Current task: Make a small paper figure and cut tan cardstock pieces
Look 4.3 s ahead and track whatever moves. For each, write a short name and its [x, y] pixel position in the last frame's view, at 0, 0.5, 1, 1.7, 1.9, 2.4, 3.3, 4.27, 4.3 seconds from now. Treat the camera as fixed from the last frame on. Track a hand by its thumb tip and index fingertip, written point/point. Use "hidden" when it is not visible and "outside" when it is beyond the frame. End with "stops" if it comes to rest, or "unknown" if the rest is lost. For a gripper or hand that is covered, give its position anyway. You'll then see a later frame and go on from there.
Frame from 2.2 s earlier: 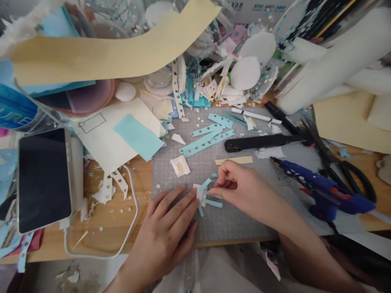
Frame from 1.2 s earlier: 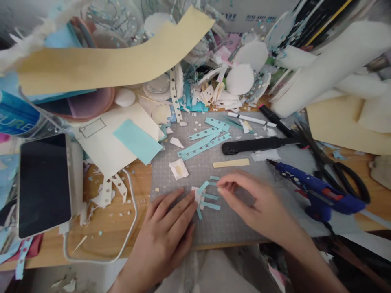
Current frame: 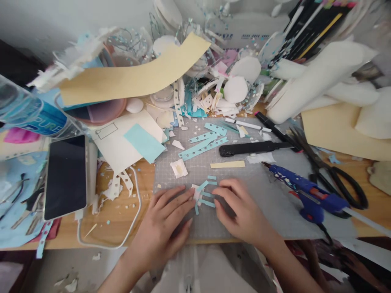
small white paper figure with blue strip limbs: [199, 195] [199, 195] [199, 195] [163, 190] [204, 212] [206, 215] stops
left hand: [185, 216]/[198, 202] [197, 203]/[194, 196] [193, 195]/[195, 195] [161, 194]/[169, 186] [195, 211]/[203, 208] [243, 256]/[252, 251] [230, 245]/[241, 243] [243, 254]/[232, 257] [242, 255]/[232, 257]
right hand: [220, 201]/[213, 198] [230, 204]/[223, 207] [247, 199]/[239, 202] [243, 190]/[241, 189] [243, 191]/[250, 190] [248, 238]/[283, 233] [241, 227]/[274, 228] [240, 242]/[254, 232] [240, 243]/[253, 233]

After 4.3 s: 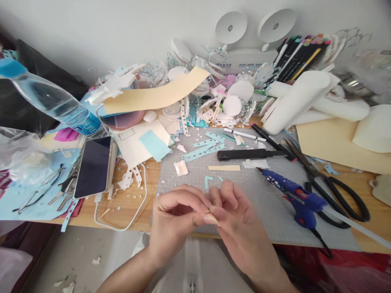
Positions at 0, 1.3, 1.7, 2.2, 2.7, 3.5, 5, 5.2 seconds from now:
tan cardstock strip: [224, 168] [224, 168] [224, 168] [226, 166] [228, 166] [222, 169] [225, 187] [215, 198]
blue hot glue gun: [296, 194] [296, 194] [296, 194] [306, 188] [312, 188] [308, 188] stops
left hand: [217, 218]/[207, 214] [203, 191]/[213, 201] [218, 191]/[230, 201] [216, 169]/[218, 167] [214, 166]/[215, 172] [208, 170]/[210, 169] [202, 184]/[206, 175] [215, 194]/[216, 204]
right hand: [213, 204]/[232, 210] [231, 199]/[230, 204] [287, 227]/[275, 229] [296, 196]/[303, 194] [302, 194]/[304, 190] [286, 226]/[282, 220] [234, 191]/[234, 193] [223, 206]/[223, 210]

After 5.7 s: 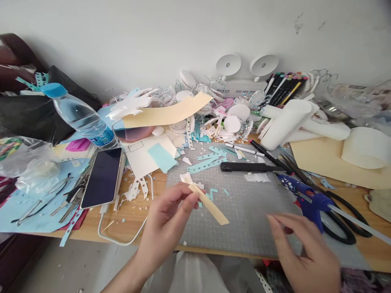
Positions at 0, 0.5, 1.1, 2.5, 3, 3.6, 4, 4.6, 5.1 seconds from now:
tan cardstock strip: [210, 204] [212, 222] [214, 220] [225, 210] [225, 210] [227, 219] stops
black utility knife: [247, 168] [245, 167] [265, 178] [270, 245] [270, 261] [273, 270] [275, 281] [277, 285] outside
left hand: [197, 194]/[203, 202] [209, 214]/[213, 217] [213, 238]/[221, 223] [220, 228]/[223, 211] [221, 228]/[223, 210] [227, 221]/[221, 199] [227, 223]/[220, 200] [228, 225]/[220, 201] [229, 228]/[220, 200]
right hand: [267, 223]/[265, 222] [250, 182]/[240, 171] [264, 171]/[265, 163] [253, 233]/[242, 211] [255, 247]/[242, 227] [248, 240]/[236, 218] [250, 246]/[237, 225] [255, 252]/[239, 232] [261, 266]/[243, 243]

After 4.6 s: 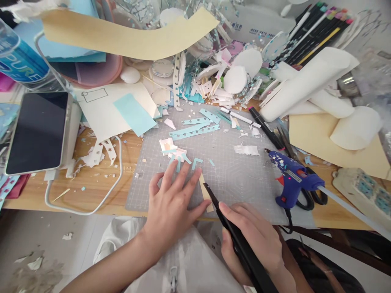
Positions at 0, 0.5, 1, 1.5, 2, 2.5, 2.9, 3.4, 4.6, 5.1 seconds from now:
tan cardstock strip: [205, 193] [205, 193] [205, 192] [204, 199] [212, 190] [212, 190] [212, 189] [212, 188] [202, 213] [166, 145]
thin tan cardstock sliver: hidden hidden hidden hidden hidden hidden hidden hidden [215, 190] [205, 195]
black utility knife: [241, 246] [242, 256] [262, 245] [278, 237] [278, 234] [279, 244] [241, 229] [232, 227] [225, 152] [238, 140]
left hand: [205, 196]/[201, 172] [206, 198]/[201, 171] [206, 200]/[201, 172] [197, 201]/[200, 178] [209, 216]/[214, 212] [201, 213]/[206, 194] [198, 208]/[204, 192] [199, 206]/[206, 190] [182, 228]/[194, 213] [176, 163]/[185, 163]
right hand: [229, 224]/[217, 206] [232, 235]/[219, 217] unknown

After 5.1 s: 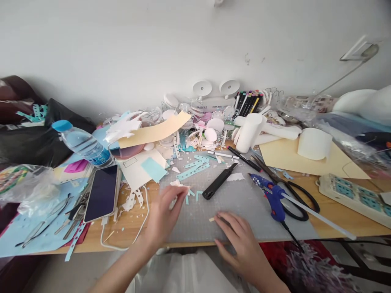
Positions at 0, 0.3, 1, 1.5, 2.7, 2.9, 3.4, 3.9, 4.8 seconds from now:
small white paper figure with blue strip limbs: [185, 191] [185, 191] [185, 189] [192, 198] [194, 195] stops
tan cardstock strip: [178, 184] [193, 172] stops
thin tan cardstock sliver: [212, 219] [213, 231] [208, 209] [203, 186] [204, 183] [203, 184] [201, 182] [199, 186] [200, 188]
left hand: [184, 194]/[189, 193] [191, 171]/[194, 166] [184, 189]/[184, 189] [191, 194]/[191, 184] [193, 185]/[194, 178] [193, 185]/[193, 180] [192, 184]/[190, 179] [195, 186]/[193, 181] [195, 186]/[193, 183]
right hand: [219, 237]/[213, 219] [220, 237]/[214, 230] [225, 220]/[222, 226] [203, 184]/[199, 182] [197, 185]/[198, 181] [197, 185]/[198, 182] [206, 175]/[200, 184] [196, 194]/[200, 188] [202, 187]/[200, 192]

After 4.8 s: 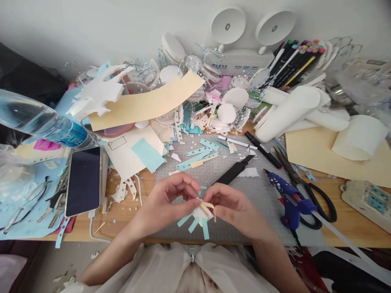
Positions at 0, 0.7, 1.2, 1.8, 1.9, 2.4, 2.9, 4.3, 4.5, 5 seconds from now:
small white paper figure with blue strip limbs: [200, 214] [202, 214] [200, 207] [199, 206] [199, 206] [200, 208] [198, 210] [179, 217] [183, 212] [189, 213]
thin tan cardstock sliver: [210, 205] [206, 203] [205, 198] [203, 196] [203, 196] [204, 197] [204, 200] [207, 208] stops
blue hot glue gun: [290, 199] [290, 199] [290, 199] [290, 199] [290, 199] [290, 199] [290, 199] [290, 199] [291, 200] [281, 216]
left hand: [203, 200]/[199, 193] [204, 202]/[202, 195] [199, 198]/[197, 189] [196, 192]/[190, 190] [196, 192]/[191, 190] [198, 195]/[192, 194] [198, 208]/[194, 193] [177, 215]/[179, 203] [181, 210]/[179, 197] [187, 212]/[187, 205]
right hand: [214, 209]/[207, 204] [204, 203]/[207, 203] [208, 199]/[207, 195] [209, 197]/[205, 198] [209, 197]/[206, 198] [209, 199]/[208, 196] [208, 205]/[210, 201] [288, 225]/[312, 225] [276, 205]/[289, 206] [252, 204]/[261, 218]

